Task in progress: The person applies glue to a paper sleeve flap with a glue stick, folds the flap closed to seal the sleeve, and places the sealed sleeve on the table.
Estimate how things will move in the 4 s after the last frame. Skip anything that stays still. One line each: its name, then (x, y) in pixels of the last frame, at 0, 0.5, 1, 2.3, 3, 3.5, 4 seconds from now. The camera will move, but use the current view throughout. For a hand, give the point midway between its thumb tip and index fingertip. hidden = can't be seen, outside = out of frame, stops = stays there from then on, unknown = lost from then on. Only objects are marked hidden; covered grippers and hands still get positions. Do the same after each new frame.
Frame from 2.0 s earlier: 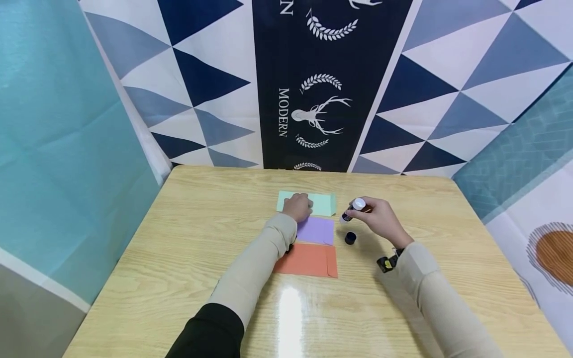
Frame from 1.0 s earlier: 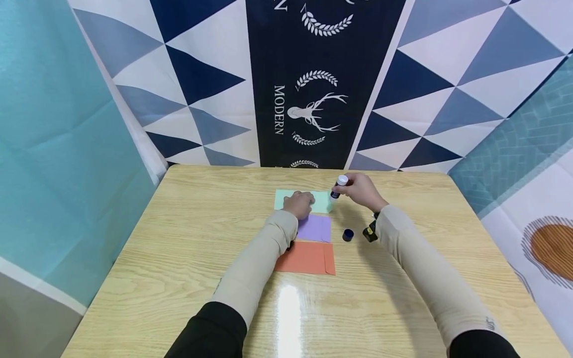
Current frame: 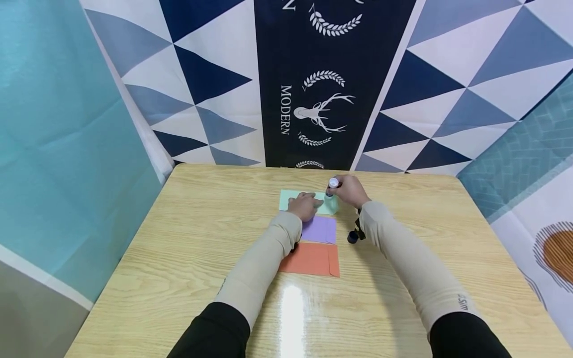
glue stick: (332, 187) (330, 195) (334, 190) (335, 194) (332, 188) (333, 192) (333, 200)
right hand: (337, 191) (336, 200) (339, 195) (340, 199) (338, 191) (337, 197) (337, 204)

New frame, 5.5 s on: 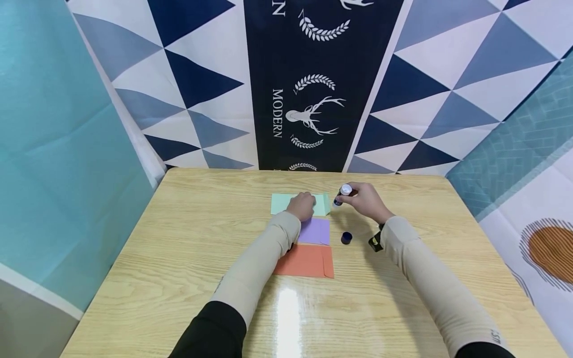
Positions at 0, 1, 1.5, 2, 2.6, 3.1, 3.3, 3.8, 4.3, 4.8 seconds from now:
left hand: (322, 207) (334, 203) (333, 204) (336, 204) (332, 209) (330, 209) (330, 210) (330, 210) (332, 207) (333, 204)

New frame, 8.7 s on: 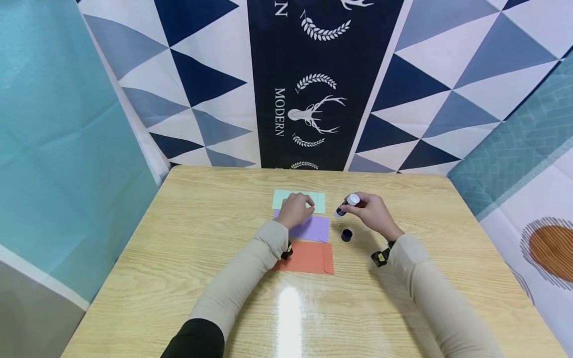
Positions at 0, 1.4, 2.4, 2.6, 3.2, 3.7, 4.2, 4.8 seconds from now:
glue stick: (347, 205) (330, 226) (327, 232) (327, 233) (323, 235) (319, 236) (317, 233) (315, 234)
left hand: (324, 207) (327, 225) (332, 239) (332, 239) (327, 238) (327, 236) (325, 231) (321, 230)
right hand: (352, 206) (336, 225) (335, 234) (335, 234) (337, 236) (332, 244) stops

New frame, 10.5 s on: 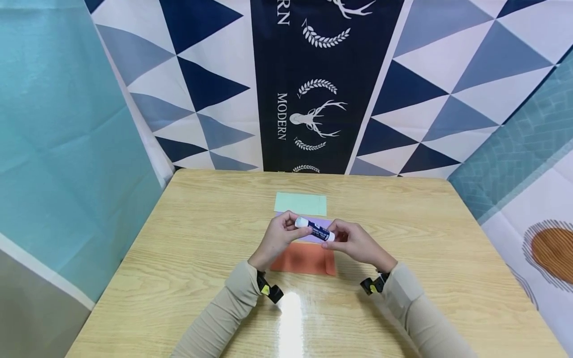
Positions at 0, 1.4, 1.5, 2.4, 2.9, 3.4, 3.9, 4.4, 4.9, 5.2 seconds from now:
glue stick: (315, 230) (318, 226) (318, 225) (326, 223) (334, 220) (346, 218) (354, 226) (360, 228) stops
left hand: (317, 227) (319, 225) (319, 225) (324, 225) (330, 223) (340, 227) (349, 230) (356, 230) (360, 234) (360, 235)
right hand: (334, 243) (327, 229) (326, 228) (332, 226) (340, 222) (351, 222) (360, 228) (367, 230) stops

